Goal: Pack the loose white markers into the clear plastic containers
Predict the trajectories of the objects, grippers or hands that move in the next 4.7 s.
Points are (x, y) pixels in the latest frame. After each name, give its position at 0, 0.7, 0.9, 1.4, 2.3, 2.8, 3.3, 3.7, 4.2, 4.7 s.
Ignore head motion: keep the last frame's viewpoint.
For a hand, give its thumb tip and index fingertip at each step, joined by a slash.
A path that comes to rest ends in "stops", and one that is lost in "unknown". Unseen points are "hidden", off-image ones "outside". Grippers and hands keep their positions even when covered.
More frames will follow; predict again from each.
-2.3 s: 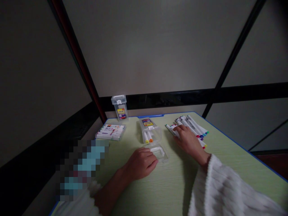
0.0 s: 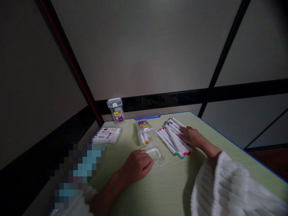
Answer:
white marker with dark green ends: hidden hidden hidden hidden (167, 127) (164, 124) (152, 149) (154, 169) (156, 175) (153, 180)
left hand: (153, 162)/(149, 168) (152, 161)/(149, 167) (152, 162)/(149, 167) (152, 162)/(149, 168) (153, 161)/(149, 167) (148, 155)/(151, 153) (149, 157)/(151, 153) (147, 159)/(152, 155) (149, 160)/(150, 159) (149, 160)/(152, 155)
right hand: (180, 134)/(179, 129) (175, 130)/(175, 124) (171, 134)/(171, 128) (169, 138)/(170, 131) (168, 133)/(166, 124) (167, 134)/(167, 120) (155, 154)/(147, 143) (152, 163)/(145, 158) (150, 169)/(143, 161) (151, 170)/(144, 166)

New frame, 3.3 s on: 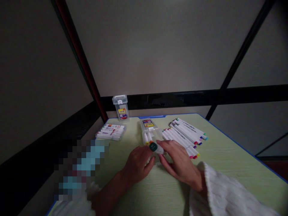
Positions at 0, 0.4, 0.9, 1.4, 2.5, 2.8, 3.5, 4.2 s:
white marker with dark green ends: (158, 149) (159, 170) (161, 177) (158, 182) (156, 169) (156, 166) (154, 161) (154, 160)
left hand: (153, 157)/(156, 153) (152, 159)/(157, 156) (154, 161)/(155, 159) (154, 160)/(157, 155) (152, 158)/(157, 145) (152, 158)/(157, 144) (150, 158)/(155, 144) (150, 157)/(154, 143)
right hand: (161, 155)/(153, 143) (158, 164)/(150, 158) (155, 170)/(148, 161) (157, 171)/(148, 166) (158, 163)/(150, 158) (156, 161)/(150, 157) (154, 159)/(149, 156) (154, 159)/(149, 156)

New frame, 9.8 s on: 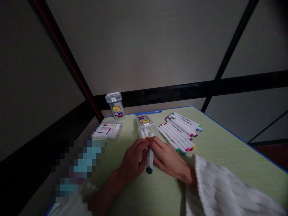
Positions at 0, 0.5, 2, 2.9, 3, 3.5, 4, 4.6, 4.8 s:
white marker with dark green ends: (150, 154) (151, 154) (152, 148) stops
left hand: (146, 151)/(151, 144) (150, 168)/(155, 158) (151, 159)/(157, 153) (151, 159)/(156, 156) stops
right hand: (152, 154)/(146, 151) (152, 153)/(146, 152) (159, 156)/(147, 151) stops

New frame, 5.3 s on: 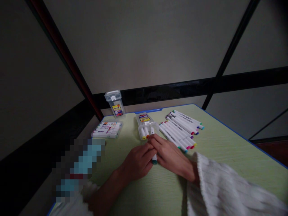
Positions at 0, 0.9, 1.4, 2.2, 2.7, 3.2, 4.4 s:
white marker with dark green ends: (153, 145) (153, 142) (153, 140) (152, 137) (152, 136) (151, 135) (150, 132)
left hand: (152, 157)/(159, 153) (158, 165)/(161, 158) (158, 160)/(159, 160) (158, 158)/(158, 158) (157, 156)/(158, 156) (156, 153)/(156, 153) (153, 151)/(157, 147)
right hand: (159, 153)/(147, 147) (155, 151)/(146, 146) (156, 153)/(146, 147) (158, 154)/(145, 144) (156, 153)/(146, 142) (156, 151)/(145, 140) (158, 147)/(146, 135)

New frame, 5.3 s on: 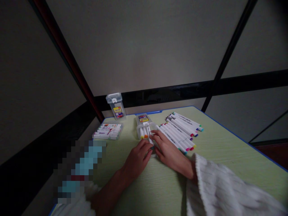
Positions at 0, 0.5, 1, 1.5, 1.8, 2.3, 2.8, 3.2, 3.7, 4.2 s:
white marker with dark green ends: (150, 134) (150, 134) (149, 134) (149, 138) (150, 141) (148, 136) stops
clear plastic marker case with open lid: (146, 128) (146, 128) (146, 128) (146, 131) (146, 134) stops
left hand: (151, 150)/(155, 149) (151, 151)/(156, 150) (155, 157)/(157, 157) (156, 163)/(158, 166) (158, 171)/(159, 172) (159, 172)/(158, 175) (141, 145)/(141, 135) (146, 147)/(142, 130) stops
right hand: (158, 147)/(148, 138) (156, 146)/(148, 134) (159, 145)/(147, 134) (155, 146)/(150, 142) (155, 150)/(148, 144) (156, 146)/(149, 144) (155, 148)/(149, 144) (155, 148)/(148, 144) (160, 140)/(157, 141) (172, 137)/(172, 140)

